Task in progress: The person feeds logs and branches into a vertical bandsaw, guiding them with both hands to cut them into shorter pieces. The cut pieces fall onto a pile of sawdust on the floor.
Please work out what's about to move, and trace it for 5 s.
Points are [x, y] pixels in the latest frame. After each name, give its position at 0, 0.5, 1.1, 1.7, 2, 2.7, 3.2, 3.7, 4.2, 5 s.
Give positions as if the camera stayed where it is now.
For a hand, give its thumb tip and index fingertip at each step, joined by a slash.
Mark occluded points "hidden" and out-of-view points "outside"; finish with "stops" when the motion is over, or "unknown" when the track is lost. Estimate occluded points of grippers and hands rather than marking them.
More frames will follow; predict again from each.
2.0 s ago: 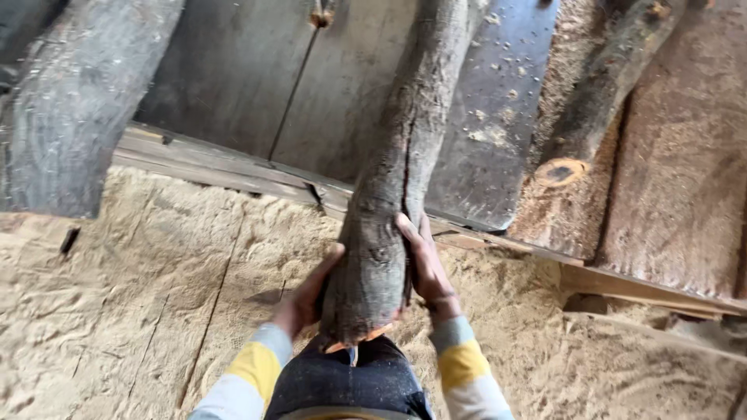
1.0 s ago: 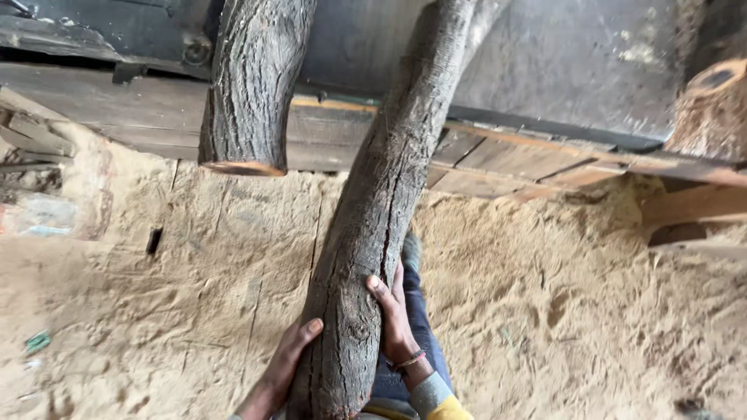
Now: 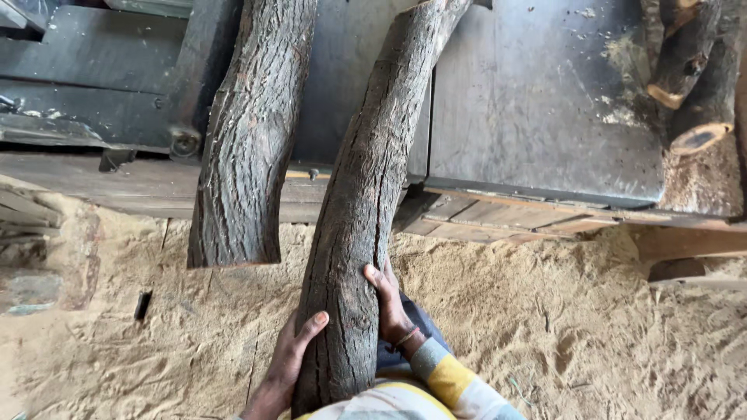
thick cracked log with orange end: [368, 198] [364, 110] [430, 103] [468, 172] [465, 156] [461, 79] [445, 34] [442, 64] [425, 132] [435, 83]
left hand: [322, 314]/[318, 302] [322, 181]/[349, 192] [413, 181]/[464, 180] [497, 246]/[489, 229] [494, 220]/[484, 206] [474, 128]/[473, 122] [446, 65]/[456, 71] [456, 139]/[418, 120] [450, 259]/[389, 204] [446, 167]/[397, 118]
right hand: [370, 266]/[366, 242] [369, 128]/[380, 121] [470, 143]/[466, 129] [538, 231]/[529, 200] [535, 204]/[527, 180] [523, 111]/[512, 101] [491, 51]/[482, 48] [485, 114]/[462, 118] [460, 192]/[453, 183] [481, 113]/[474, 120]

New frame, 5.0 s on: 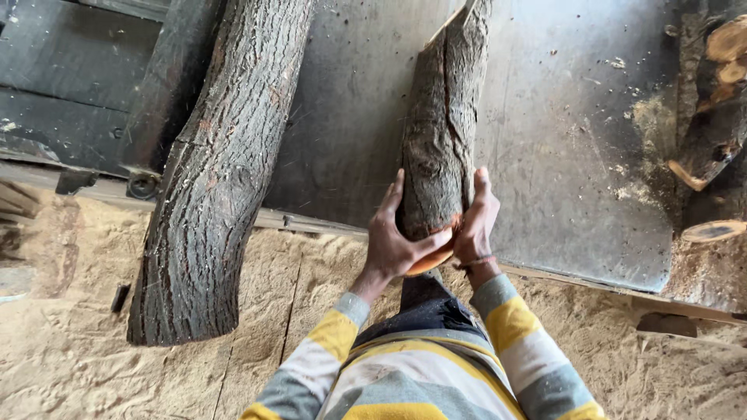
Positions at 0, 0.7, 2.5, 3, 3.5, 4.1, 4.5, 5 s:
thick cracked log with orange end: [444, 134] [448, 114] hidden hidden hidden hidden hidden hidden
knotty branch with orange cut patch: [717, 123] [717, 123] hidden hidden [704, 159] [696, 294] [581, 294] [456, 262]
left hand: [445, 231]/[399, 168] [442, 170]/[406, 116] [453, 177]/[437, 150] [512, 229]/[517, 196] [525, 226]/[524, 191] [606, 322]/[571, 285] [520, 396]/[501, 339] outside/[435, 353]
right hand: [488, 171]/[478, 171] [500, 110]/[488, 103] unknown

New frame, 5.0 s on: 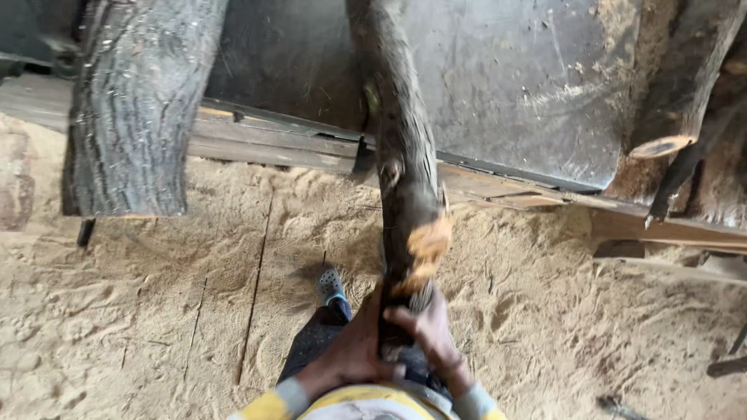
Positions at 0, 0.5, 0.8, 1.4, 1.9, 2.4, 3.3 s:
knotty branch with orange cut patch: [406, 169] [385, 40] [394, 14] outside outside hidden hidden
short straight log with slanted cut end: [686, 76] [686, 76] [686, 76] [686, 76] [686, 76] [640, 112] [505, 149]
left hand: [408, 365]/[386, 270] [419, 211]/[383, 135] [420, 181]/[383, 102] [435, 141]/[408, 56] [444, 87]/outside [462, 36]/outside [477, 223]/[430, 187]
right hand: [392, 312]/[396, 288] [388, 138]/[403, 135] [394, 106]/[407, 106] [409, 52]/[420, 54] outside [608, 127]/[677, 106] [466, 224]/[504, 218]

